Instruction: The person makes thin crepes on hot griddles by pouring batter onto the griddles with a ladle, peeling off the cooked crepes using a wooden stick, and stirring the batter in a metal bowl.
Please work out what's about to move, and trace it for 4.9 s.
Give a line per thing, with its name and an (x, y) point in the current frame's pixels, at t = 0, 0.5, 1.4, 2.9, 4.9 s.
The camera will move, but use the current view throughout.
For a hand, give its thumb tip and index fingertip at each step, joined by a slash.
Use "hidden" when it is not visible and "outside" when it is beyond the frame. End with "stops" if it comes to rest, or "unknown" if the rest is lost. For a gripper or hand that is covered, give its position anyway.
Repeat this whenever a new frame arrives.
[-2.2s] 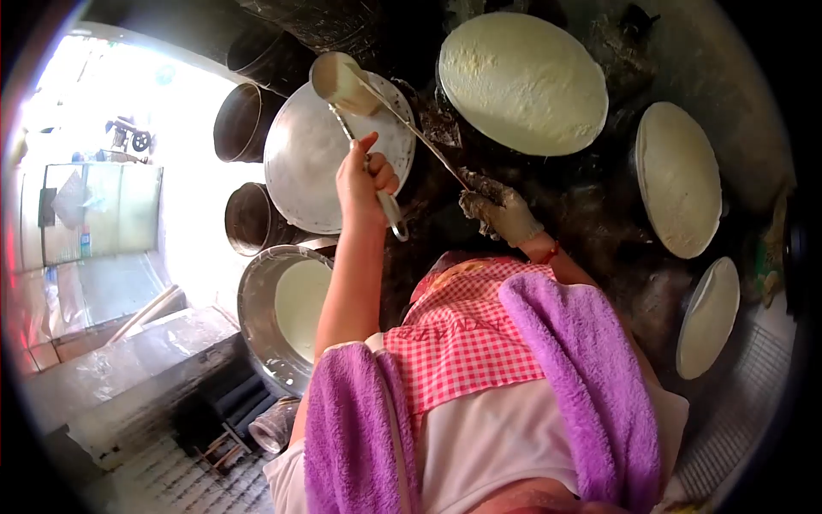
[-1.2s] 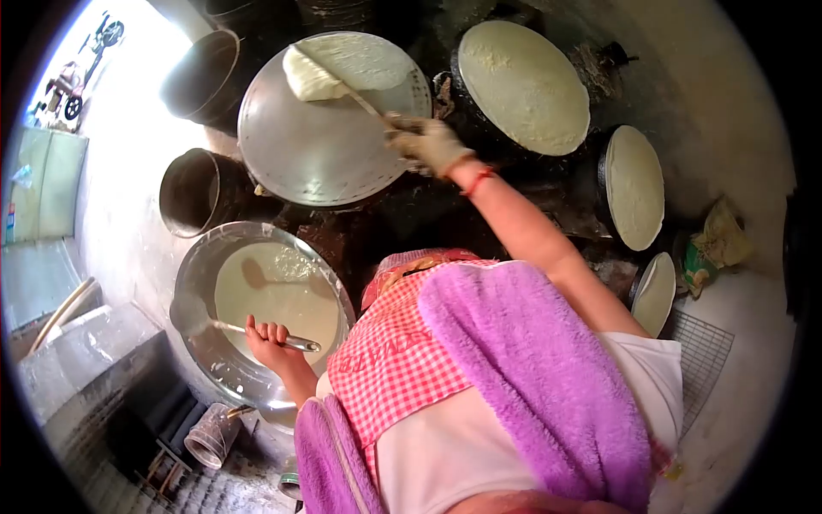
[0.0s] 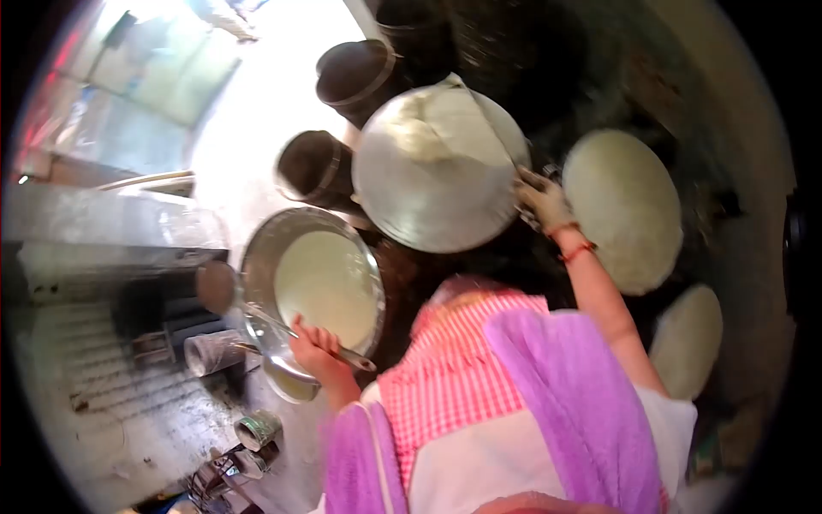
metal ladle: (263, 316) (260, 336) (262, 302) (353, 275) (284, 359)
flat wooden stick: (496, 135) (464, 153) (429, 155) (494, 224) (490, 198)
left hand: (293, 325)/(300, 314) (290, 343)/(292, 331) (283, 315)/(288, 305) (355, 325)/(354, 294) (310, 374)/(311, 356)
right hand: (505, 187)/(502, 173) (493, 184)/(486, 166) (490, 175)/(474, 162) (462, 292)/(462, 285) (513, 257)/(505, 240)

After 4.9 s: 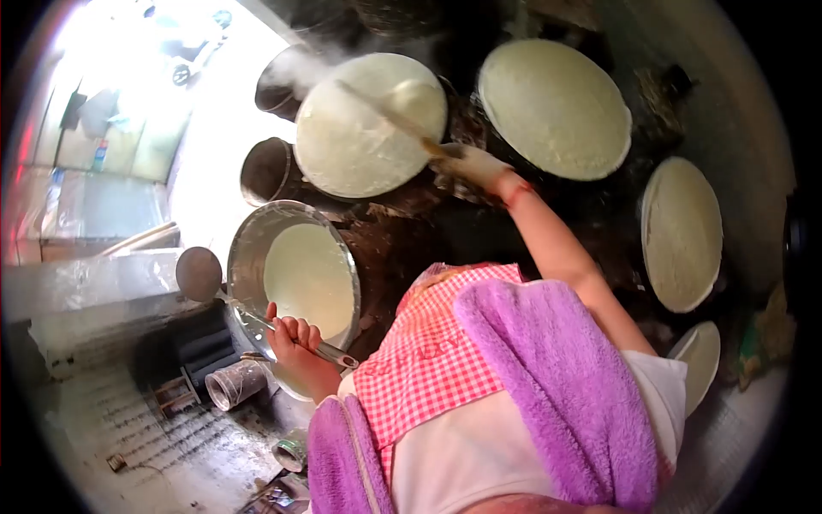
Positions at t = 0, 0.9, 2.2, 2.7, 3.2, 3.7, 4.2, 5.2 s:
metal ladle: (247, 310) (320, 196) (217, 311) (265, 283) (406, 142) (564, 183) (554, 183) (688, 300)
flat wooden stick: (398, 122) (428, 147) (377, 161) (514, 165) (652, 199) (646, 310) (667, 223) (644, 483)
left hand: (271, 320)/(271, 305) (329, 211)/(340, 201) (218, 338)/(225, 318) (256, 315)/(277, 299) (339, 199)/(383, 179) (511, 183)/(547, 200) (512, 186)/(545, 196) (646, 329)/(668, 310)
right hand: (437, 166)/(429, 158) (461, 191)/(458, 178) (407, 214)/(414, 194) (487, 266)/(493, 259) (613, 251)/(615, 246) (600, 357)/(614, 353) (649, 269)/(653, 261) (626, 452)/(628, 449)

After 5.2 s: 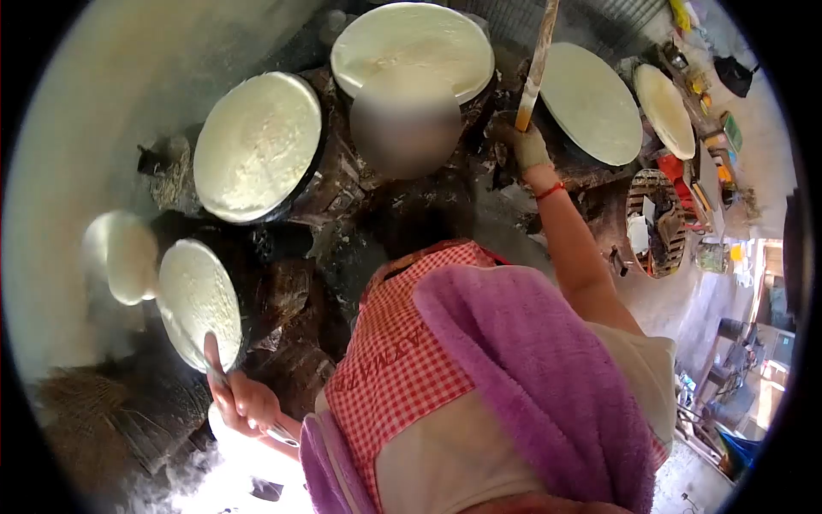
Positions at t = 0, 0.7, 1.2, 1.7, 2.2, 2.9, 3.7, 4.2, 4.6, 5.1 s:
metal ladle: (186, 337) (270, 174) (236, 181) (283, 101) (524, 62) (501, 6) (362, 24) (294, 108) (246, 134) (251, 168)
flat wooden stick: (537, 67) (486, 9) outside (684, 59) (681, 89) (676, 116) (470, 51) (426, 37) (422, 42) (478, 31)
thin round crepe: (411, 54) (407, 64) (413, 47) (591, 75) (682, 103) (663, 106) stops
left hand: (210, 391)/(207, 337) (256, 220)/(284, 191) (226, 213)/(249, 188) (280, 142)/(309, 120) (510, 70)/(536, 78) (496, 9)/(505, 25) (384, 35)/(378, 32) (305, 129)/(308, 124) (279, 148)/(276, 140) (302, 171)/(290, 166)
right hand: (496, 124)/(495, 118) (470, 28)/(483, 31) (475, 10)/(486, 14) (665, 59)/(665, 50) (698, 86)/(701, 82) (675, 139)/(677, 132) (487, 105)/(484, 95) (446, 78)/(451, 65) (454, 78)/(452, 65) (481, 60)/(478, 58)

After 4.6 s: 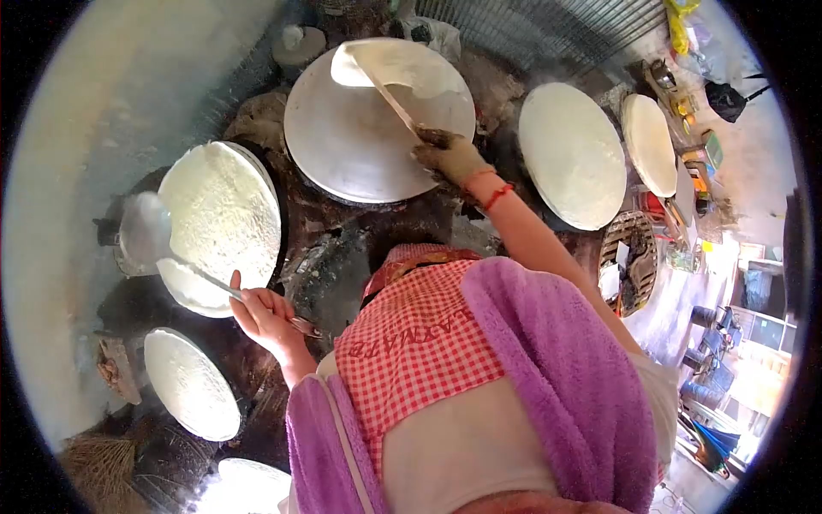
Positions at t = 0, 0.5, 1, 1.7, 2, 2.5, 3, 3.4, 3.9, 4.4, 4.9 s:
metal ladle: (202, 275) (227, 351) (240, 353) (249, 379) (262, 363) (231, 266) (299, 194) (388, 240) (237, 325) (221, 389) (243, 380)
flat wooden stick: (392, 103) (460, 85) (418, 94) (406, 103) (401, 112) (394, 75) (396, 126) (460, 204) (320, 190) (450, 166) (469, 162)
left hand: (242, 291)/(236, 272) (279, 344)/(263, 329) (292, 348)/(279, 335) (310, 373)/(296, 361) (312, 357)/(298, 344) (276, 285)/(269, 269) (320, 249)/(297, 228) (392, 302)/(378, 270) (273, 350)/(273, 327) (249, 399)/(247, 377) (275, 390)/(270, 365)
right hand: (430, 155)/(427, 132) (462, 127)/(457, 116) (445, 119)/(435, 116) (433, 131)/(418, 122) (468, 125)/(456, 113) (446, 105)/(440, 95) (452, 139)/(444, 124) (500, 245)/(497, 228) (343, 237)/(343, 233) (466, 205)/(469, 216) (491, 206)/(496, 205)

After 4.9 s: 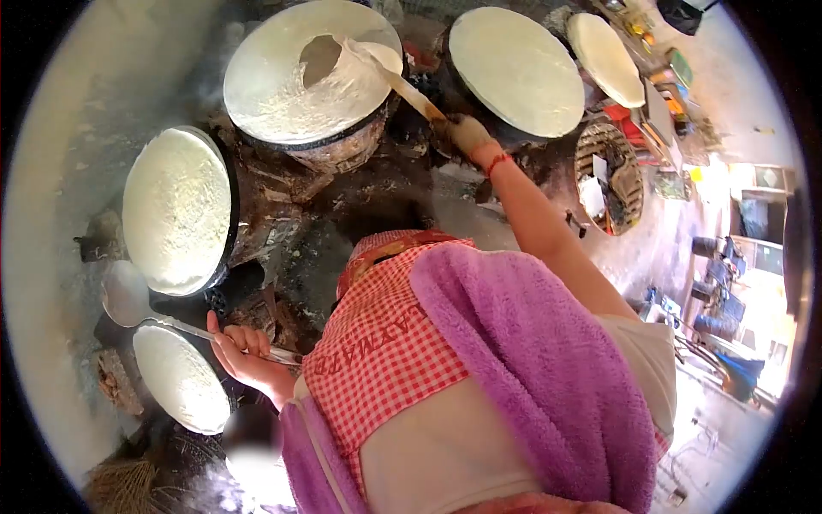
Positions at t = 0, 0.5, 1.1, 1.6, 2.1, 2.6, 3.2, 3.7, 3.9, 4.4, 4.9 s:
metal ladle: (184, 328) (212, 307) (186, 321) (243, 186) (341, 123) (255, 187) (253, 456) (272, 463) (239, 459) (203, 423) (218, 436)
flat wooden stick: (401, 87) (396, 32) (361, 78) (345, 83) (334, 106) (328, 117) (185, 223) (154, 137) (177, 74) (146, 116) (135, 98)
left hand: (214, 334)/(212, 312) (251, 314)/(242, 293) (219, 325)/(213, 309) (263, 213)/(268, 197) (344, 115)/(356, 112) (256, 223)/(274, 181) (271, 469)/(261, 453) (297, 478)/(284, 460) (265, 479)/(255, 458) (223, 454)/(213, 427) (238, 462)/(224, 434)
right hand: (432, 124)/(441, 126) (424, 51)/(423, 54) (379, 114)/(381, 97) (391, 112)/(385, 99) (388, 138)/(375, 128) (391, 134)/(379, 119) (251, 257)/(249, 250) (184, 168)/(181, 158) (189, 107)/(190, 103) (159, 138)/(159, 122) (155, 119)/(156, 116)

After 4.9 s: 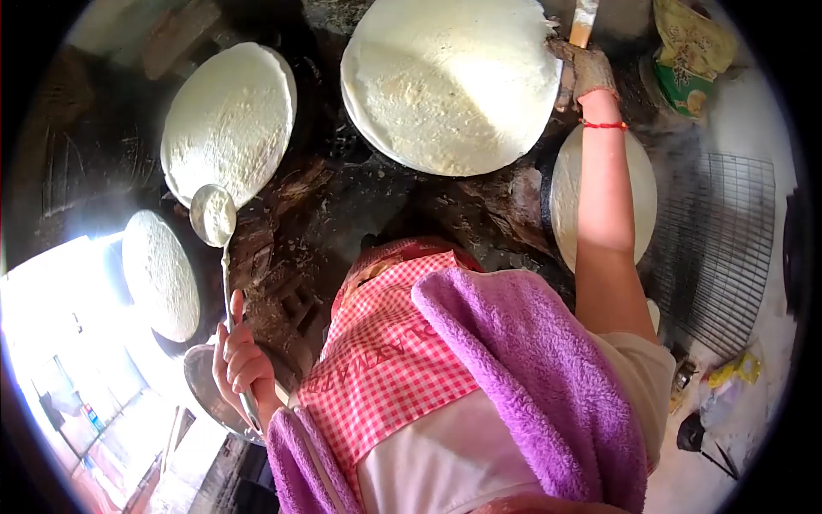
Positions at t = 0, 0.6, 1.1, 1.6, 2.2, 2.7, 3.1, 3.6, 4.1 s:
metal ladle: (227, 283) (245, 353) (260, 387) outside outside (159, 480) (148, 477) (143, 455) (135, 455)
flat wooden stick: (583, 23) (692, 210) hidden (661, 482) (622, 450) (193, 407) (90, 405) (86, 229) (28, 294)
thin round crepe: (452, 77) (486, 185) (626, 454) outside (639, 454) (639, 454) hidden hidden hidden
round metal griddle: (161, 276) (161, 276) (161, 276) (161, 276) (161, 276) (161, 276) (161, 276) (161, 276) (66, 326)
left hand: (219, 329)/(239, 292) (243, 376)/(258, 360) (246, 400)/(270, 399) outside outside (161, 481)/(156, 480) (163, 489)/(157, 475) (153, 468)/(144, 454) (143, 467)/(134, 451)
right hand: (560, 52)/(559, 47) (650, 197)/(657, 186) (669, 504)/(682, 491) outside (602, 466)/(610, 458) (284, 470)/(269, 441) (121, 435)/(115, 417) (120, 284)/(114, 278) (41, 310)/(39, 305)

